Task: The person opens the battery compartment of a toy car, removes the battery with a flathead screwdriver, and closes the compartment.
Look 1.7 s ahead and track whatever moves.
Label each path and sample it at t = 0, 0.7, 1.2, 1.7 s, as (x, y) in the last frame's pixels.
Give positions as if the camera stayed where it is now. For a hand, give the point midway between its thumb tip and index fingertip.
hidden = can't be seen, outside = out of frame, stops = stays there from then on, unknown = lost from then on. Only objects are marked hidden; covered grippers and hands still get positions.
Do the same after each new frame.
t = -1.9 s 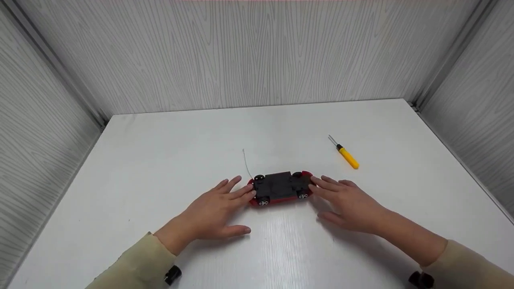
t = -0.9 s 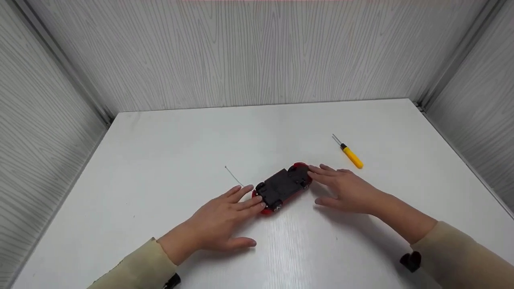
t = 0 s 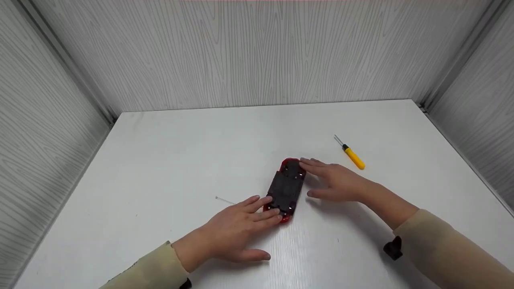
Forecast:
left hand: (272, 231) (279, 236) (277, 221) (273, 189)

